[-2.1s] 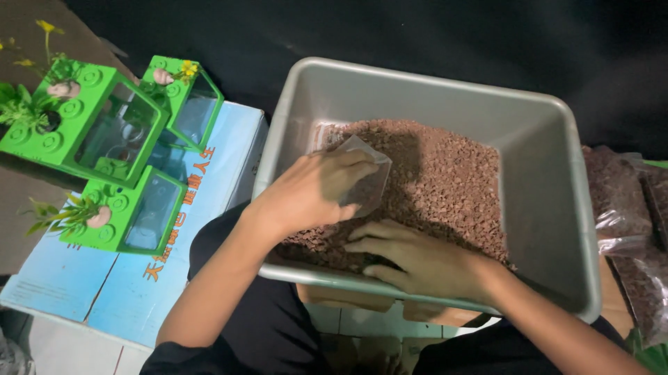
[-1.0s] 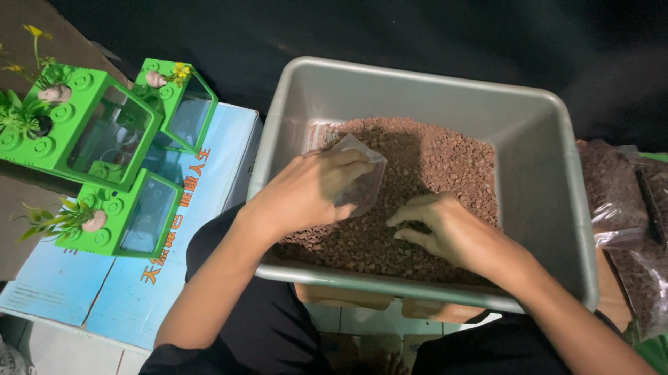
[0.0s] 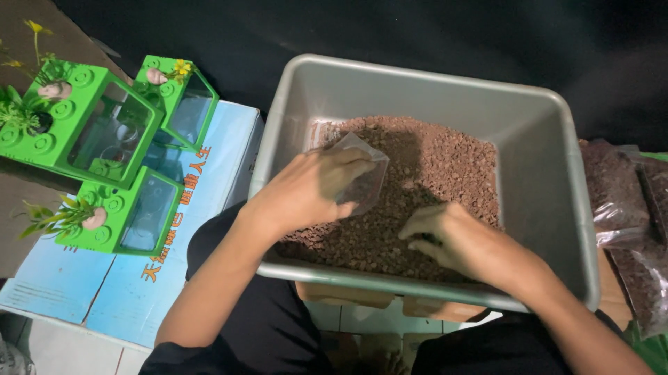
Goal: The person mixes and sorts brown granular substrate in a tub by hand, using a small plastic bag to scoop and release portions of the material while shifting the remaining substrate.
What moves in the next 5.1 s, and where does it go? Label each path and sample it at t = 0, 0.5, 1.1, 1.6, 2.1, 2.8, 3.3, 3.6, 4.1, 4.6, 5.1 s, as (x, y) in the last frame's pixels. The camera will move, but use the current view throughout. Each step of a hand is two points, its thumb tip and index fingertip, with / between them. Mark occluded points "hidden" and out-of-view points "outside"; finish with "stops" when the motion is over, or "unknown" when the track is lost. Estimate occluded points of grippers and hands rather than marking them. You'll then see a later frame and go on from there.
right hand: (413, 250)/(395, 238) (381, 200)/(377, 162) (397, 211)/(391, 194) (401, 255)/(379, 245) (390, 223)/(376, 210) (391, 201)/(376, 174) (440, 190)/(440, 186) (454, 261)/(444, 244) (428, 258)/(410, 235) (413, 231)/(403, 215) (367, 208)/(365, 174)

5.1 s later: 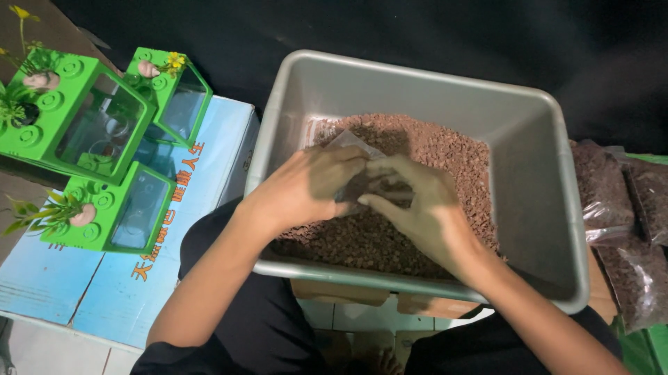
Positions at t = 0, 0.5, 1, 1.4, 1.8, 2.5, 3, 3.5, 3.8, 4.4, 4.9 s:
right hand: (367, 202)/(365, 168) (434, 207)/(422, 196) (399, 237)/(384, 221) (381, 262)/(363, 239) (398, 243)/(380, 232) (382, 253)/(365, 246) (371, 266)/(351, 262) (379, 230)/(366, 222) (371, 201)/(364, 180) (413, 202)/(408, 192) (402, 248)/(385, 225)

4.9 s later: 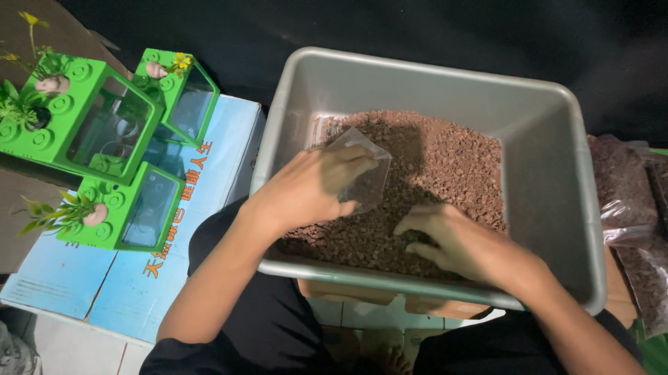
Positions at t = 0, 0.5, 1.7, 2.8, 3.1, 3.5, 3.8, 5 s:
small clear plastic bag: (364, 172) (363, 173) (356, 175) (353, 164) (353, 162) (347, 159) (352, 169) (352, 168)
left hand: (355, 206)/(371, 165) (356, 205)/(372, 164) (361, 208)/(374, 167) (346, 177)/(350, 166) (350, 179)/(351, 172) (331, 176)/(347, 170) (348, 185)/(350, 162) (349, 186)/(363, 152)
right hand: (406, 247)/(389, 223) (406, 240)/(390, 230) (375, 197)/(367, 173) (395, 211)/(390, 190) (380, 194)/(365, 174) (387, 156)/(372, 155) (392, 174)/(380, 174) (381, 204)/(370, 192)

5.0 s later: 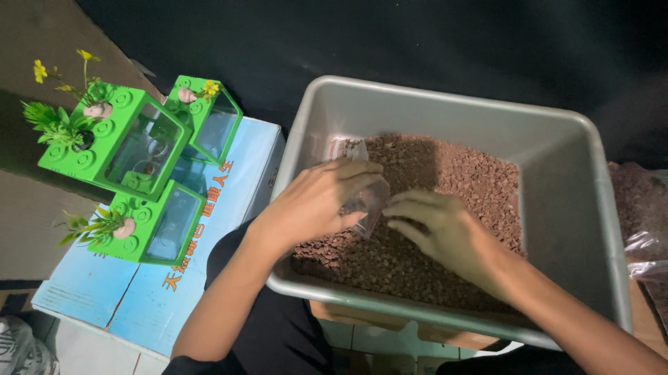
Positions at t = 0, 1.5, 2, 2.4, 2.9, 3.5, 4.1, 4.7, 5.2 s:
right hand: (395, 231)/(384, 219) (378, 265)/(370, 244) (350, 267)/(325, 256) (302, 250)/(303, 230) (307, 269)/(297, 253) (388, 287)/(369, 279) (425, 272)/(403, 251) (418, 272)/(397, 257) (415, 273)/(400, 261)

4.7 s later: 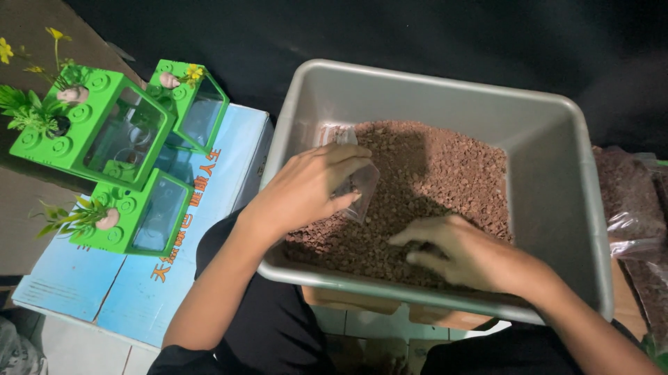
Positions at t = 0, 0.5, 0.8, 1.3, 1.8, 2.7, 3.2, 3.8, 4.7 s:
right hand: (410, 260)/(389, 244) (407, 260)/(392, 248) (404, 228)/(388, 214) (366, 200)/(354, 177) (436, 225)/(422, 221) (381, 255)/(366, 240) (389, 254)/(372, 247) (391, 264)/(371, 262) (398, 268)/(379, 245)

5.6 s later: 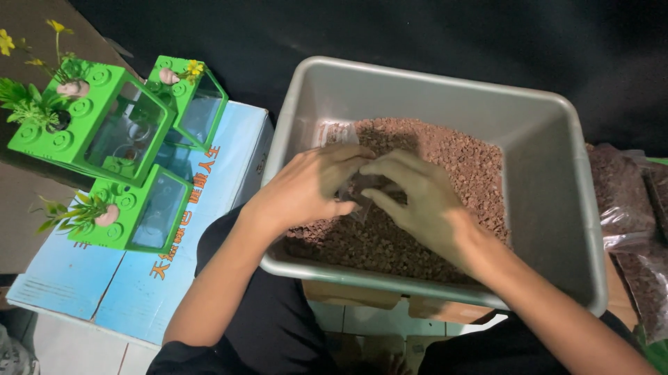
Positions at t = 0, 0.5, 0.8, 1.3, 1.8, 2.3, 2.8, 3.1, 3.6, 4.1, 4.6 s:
small clear plastic bag: (356, 180) (360, 182) (360, 182) (361, 182) (360, 182) (360, 181) (360, 183) (361, 181) (358, 181) (362, 184) (350, 134)
left hand: (361, 206)/(367, 164) (360, 207)/(369, 167) (361, 206)/(371, 168) (359, 206)/(368, 169) (359, 207)/(367, 169) (359, 206)/(368, 166) (360, 205)/(370, 166) (360, 205)/(369, 166) (362, 209)/(368, 167) (359, 198)/(370, 163) (329, 145)/(342, 98)
right hand: (369, 195)/(362, 175) (429, 198)/(423, 186) (461, 258)/(449, 252) (414, 249)/(393, 223) (413, 237)/(399, 222) (397, 265)/(377, 243) (395, 260)/(373, 251) (396, 253)/(375, 252) (377, 206)/(365, 202) (389, 213)/(380, 201) (357, 146)/(366, 155)

